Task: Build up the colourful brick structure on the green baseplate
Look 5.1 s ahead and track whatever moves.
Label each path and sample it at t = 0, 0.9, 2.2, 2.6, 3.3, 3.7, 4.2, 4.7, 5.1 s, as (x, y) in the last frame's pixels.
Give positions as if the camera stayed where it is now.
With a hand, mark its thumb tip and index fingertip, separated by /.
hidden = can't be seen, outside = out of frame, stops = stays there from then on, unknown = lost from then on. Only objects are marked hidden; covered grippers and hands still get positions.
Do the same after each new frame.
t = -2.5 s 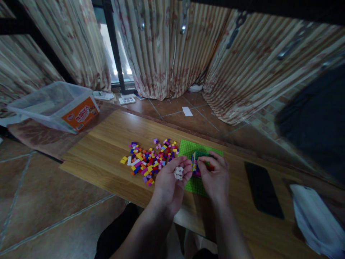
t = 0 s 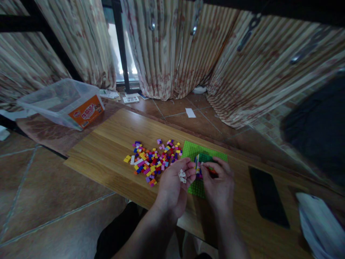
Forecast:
handful of small white bricks: (182, 176) (185, 174) hidden (179, 176) (181, 176) (182, 176) (190, 180) (190, 181) (186, 178)
left hand: (187, 162)/(190, 160) (176, 154)/(191, 157) (204, 165)/(199, 173) (186, 160)/(187, 162) (189, 161)/(190, 162) (187, 160)/(192, 162) (186, 158)/(199, 161) (183, 156)/(198, 163) (183, 156)/(197, 161)
right hand: (205, 166)/(203, 166) (193, 175)/(188, 168) (200, 174)/(196, 168) (218, 168)/(215, 166) (206, 168)/(204, 167) (206, 168)/(203, 169) (196, 178)/(190, 169) (200, 176)/(197, 174) (210, 174)/(207, 173)

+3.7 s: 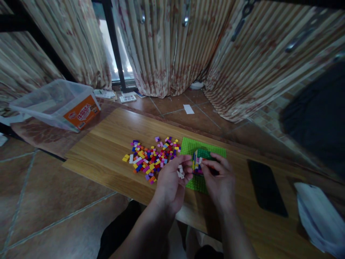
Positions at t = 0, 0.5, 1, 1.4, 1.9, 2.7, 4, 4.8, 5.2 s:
handful of small white bricks: (181, 172) (188, 175) (188, 176) (185, 174) (179, 172) (180, 172) (183, 173) (189, 177) (184, 174)
left hand: (184, 156)/(190, 157) (184, 154)/(197, 156) (181, 152)/(196, 158) (181, 152)/(194, 157) (179, 154)/(187, 155) (182, 156)/(187, 155) (180, 150)/(192, 155) (180, 150)/(197, 158) (178, 151)/(192, 155)
right hand: (204, 163)/(202, 164) (195, 173)/(188, 164) (199, 171)/(195, 169) (208, 168)/(205, 167) (205, 168)/(203, 167) (210, 161)/(209, 157) (211, 162)/(210, 156) (201, 172)/(197, 169) (215, 169)/(212, 167)

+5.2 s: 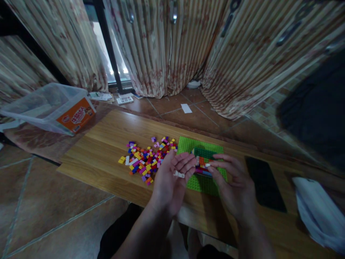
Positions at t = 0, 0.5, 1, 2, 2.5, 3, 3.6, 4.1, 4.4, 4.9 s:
handful of small white bricks: (179, 174) (175, 174) (175, 174) (181, 175) (174, 174) (174, 171) (177, 171) (178, 172) (180, 171) (187, 172)
left hand: (173, 151)/(187, 155) (175, 153)/(181, 155) (177, 155)/(182, 155) (172, 147)/(189, 153) (178, 156)/(181, 157) (175, 158)/(175, 158) (179, 159)/(181, 158) (180, 159)/(183, 158) (179, 159)/(184, 158) (182, 157)/(191, 159)
right hand: (210, 168)/(208, 166) (203, 165)/(203, 166) (202, 165)/(202, 167) (189, 180)/(182, 172) (215, 170)/(215, 169) (206, 167)/(202, 167) (212, 165)/(211, 164) (204, 161)/(210, 158) (204, 161)/(209, 159) (193, 172)/(190, 162)

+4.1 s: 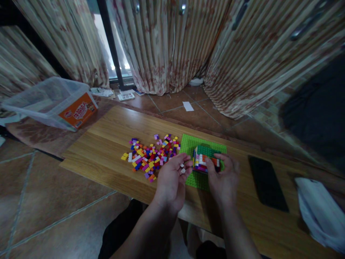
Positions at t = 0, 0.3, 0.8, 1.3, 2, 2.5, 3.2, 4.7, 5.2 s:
handful of small white bricks: (182, 169) (184, 169) (191, 170) (194, 173) (188, 171) (187, 171) (186, 171) hidden hidden
left hand: (184, 157)/(187, 156) (183, 157)/(188, 155) (187, 155)/(196, 156) (192, 160)/(199, 157) (189, 157)/(193, 155) (189, 156)/(193, 156) (189, 156)/(192, 155) (196, 153)/(204, 158) (189, 155)/(192, 156)
right hand: (208, 159)/(214, 156) (208, 159)/(212, 157) (197, 170)/(195, 160) (199, 170)/(197, 168) (215, 168)/(210, 164) (211, 165)/(209, 164) (216, 162)/(223, 156) (205, 174)/(201, 168) (220, 168)/(215, 162)

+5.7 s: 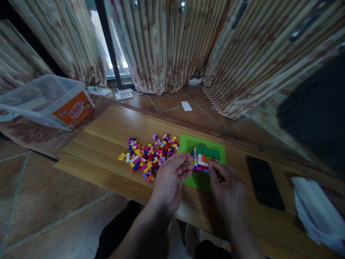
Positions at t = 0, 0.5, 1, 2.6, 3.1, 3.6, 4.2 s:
long white brick: (128, 157) (128, 157) (128, 157) (128, 157) (128, 159) (171, 165) (239, 174)
left hand: (188, 155)/(190, 157) (188, 155)/(190, 157) (189, 155)/(191, 157) (212, 235)/(262, 224) (150, 170)/(192, 154) (139, 139)/(161, 134) (199, 164)/(199, 163)
right hand: (212, 168)/(207, 163) (212, 168)/(212, 160) (213, 166)/(216, 160) (153, 176)/(153, 168) (127, 163)/(126, 157) (163, 165)/(163, 156) (232, 172)/(237, 170)

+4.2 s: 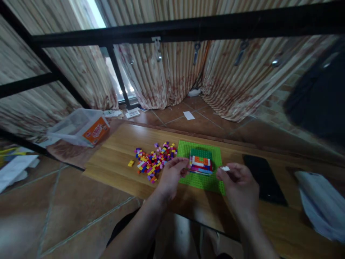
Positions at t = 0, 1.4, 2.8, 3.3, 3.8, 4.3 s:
long white brick: (225, 169) (166, 173) stops
left hand: (188, 163)/(189, 163) (155, 162)/(158, 165) (157, 163)/(155, 161) (155, 161)/(157, 160) (161, 172)/(165, 159) (157, 169)/(161, 165)
right hand: (218, 168)/(225, 166) (168, 178)/(163, 170) (170, 178)/(164, 174) (167, 176)/(163, 172) (164, 170)/(162, 167) (162, 166)/(162, 164)

